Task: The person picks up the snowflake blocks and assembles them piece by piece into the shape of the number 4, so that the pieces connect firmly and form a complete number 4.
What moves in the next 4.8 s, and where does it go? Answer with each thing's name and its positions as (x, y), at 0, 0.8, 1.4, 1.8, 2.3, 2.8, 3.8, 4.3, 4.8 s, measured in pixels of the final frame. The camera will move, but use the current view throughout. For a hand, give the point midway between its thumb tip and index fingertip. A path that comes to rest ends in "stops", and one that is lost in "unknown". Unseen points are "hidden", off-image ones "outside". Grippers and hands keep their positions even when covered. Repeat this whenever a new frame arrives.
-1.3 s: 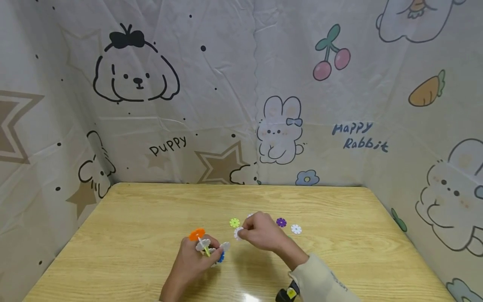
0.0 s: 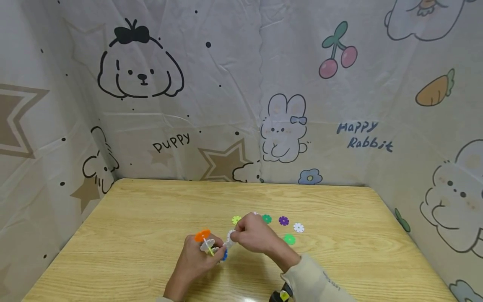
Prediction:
right hand: (236, 238) (240, 238) (242, 239) (240, 240) (243, 231) (257, 225) (265, 232) (267, 233) (262, 233)

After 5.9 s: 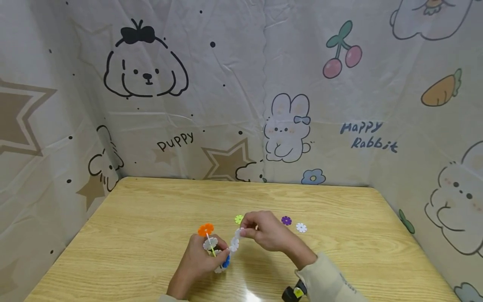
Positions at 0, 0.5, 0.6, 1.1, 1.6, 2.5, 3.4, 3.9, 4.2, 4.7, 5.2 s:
white snowflake block: (235, 244) (235, 244) (235, 243) (235, 243) (237, 245) (231, 247) (225, 245) stops
white snowflake block: (239, 233) (240, 236) (240, 234) (239, 233) (240, 236) (235, 238) (230, 236) stops
left hand: (228, 247) (229, 246) (229, 245) (230, 244) (231, 243) (230, 233) (224, 236) stops
right hand: (240, 231) (240, 234) (240, 233) (239, 231) (240, 233) (235, 237) (267, 226) (285, 230) (289, 236) stops

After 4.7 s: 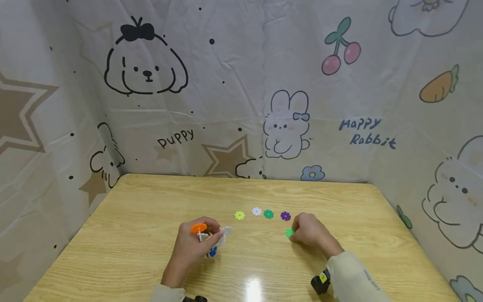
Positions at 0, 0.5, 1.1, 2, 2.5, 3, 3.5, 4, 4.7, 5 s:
multicolored snowflake block assembly: (206, 241) (207, 238) (212, 237) (219, 237) (220, 237) (220, 237) (220, 238) (222, 237) (222, 237) (217, 237)
white snowflake block: (222, 240) (222, 240) (225, 241) (231, 242) (232, 242) (232, 243) (232, 243) (233, 241) (234, 241) (229, 240)
white snowflake block: (227, 231) (228, 231) (231, 231) (237, 233) (238, 233) (238, 234) (238, 234) (238, 232) (238, 233) (233, 231)
light green snowflake block: (291, 233) (287, 231) (267, 224) (248, 226) (246, 226) (245, 227) (244, 227) (245, 226) (245, 227) (240, 227)
left hand: (223, 229) (223, 228) (226, 229) (234, 230) (235, 230) (234, 230) (234, 230) (234, 229) (236, 230) (230, 230)
right hand: (290, 233) (288, 230) (271, 225) (252, 227) (249, 228) (249, 229) (249, 230) (248, 228) (248, 230) (254, 220)

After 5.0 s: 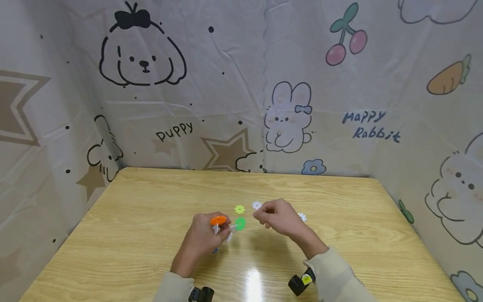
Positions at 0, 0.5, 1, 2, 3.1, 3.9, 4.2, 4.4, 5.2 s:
dark green snowflake block: (269, 208) (269, 208) (269, 208) (268, 208) (268, 209) (271, 209) (270, 210) (266, 211) (251, 220)
right hand: (255, 216) (268, 204) (271, 205) (268, 205) (268, 209) (271, 211) (269, 211) (266, 211) (252, 220)

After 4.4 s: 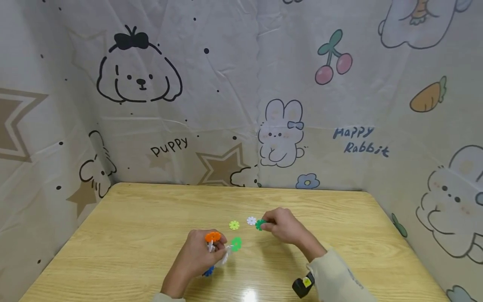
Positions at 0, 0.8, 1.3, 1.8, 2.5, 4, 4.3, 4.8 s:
dark green snowflake block: (260, 225) (246, 234) (244, 234) (242, 232) (241, 230) (237, 228) stops
right hand: (260, 224) (246, 234) (243, 235) (242, 233) (241, 230) (273, 219) (276, 219) (279, 221)

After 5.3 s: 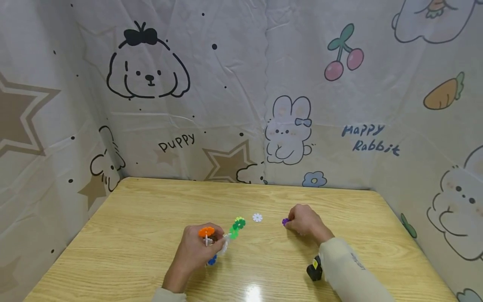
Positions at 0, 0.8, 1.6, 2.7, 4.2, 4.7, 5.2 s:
multicolored snowflake block assembly: (208, 244) (206, 245) (215, 245) (216, 246) (220, 249) (217, 247) (213, 245)
white snowflake block: (224, 247) (220, 250) (230, 250) (234, 249) (237, 253) (234, 251) (230, 249)
white snowflake block: (227, 237) (224, 240) (233, 240) (237, 239) (240, 244) (238, 242) (234, 240)
light green snowflake block: (233, 232) (231, 236) (240, 236) (243, 236) (247, 241) (245, 239) (241, 237)
dark green snowflake block: (239, 224) (238, 228) (246, 227) (248, 226) (251, 232) (249, 230) (246, 228)
purple snowflake block: (286, 222) (286, 224) (282, 228) (255, 244) (252, 250) (249, 247) (243, 245)
left hand: (224, 235) (221, 238) (231, 238) (235, 236) (239, 241) (236, 239) (232, 237)
right hand: (285, 223) (286, 225) (284, 229) (258, 244) (252, 246) (248, 243) (253, 241)

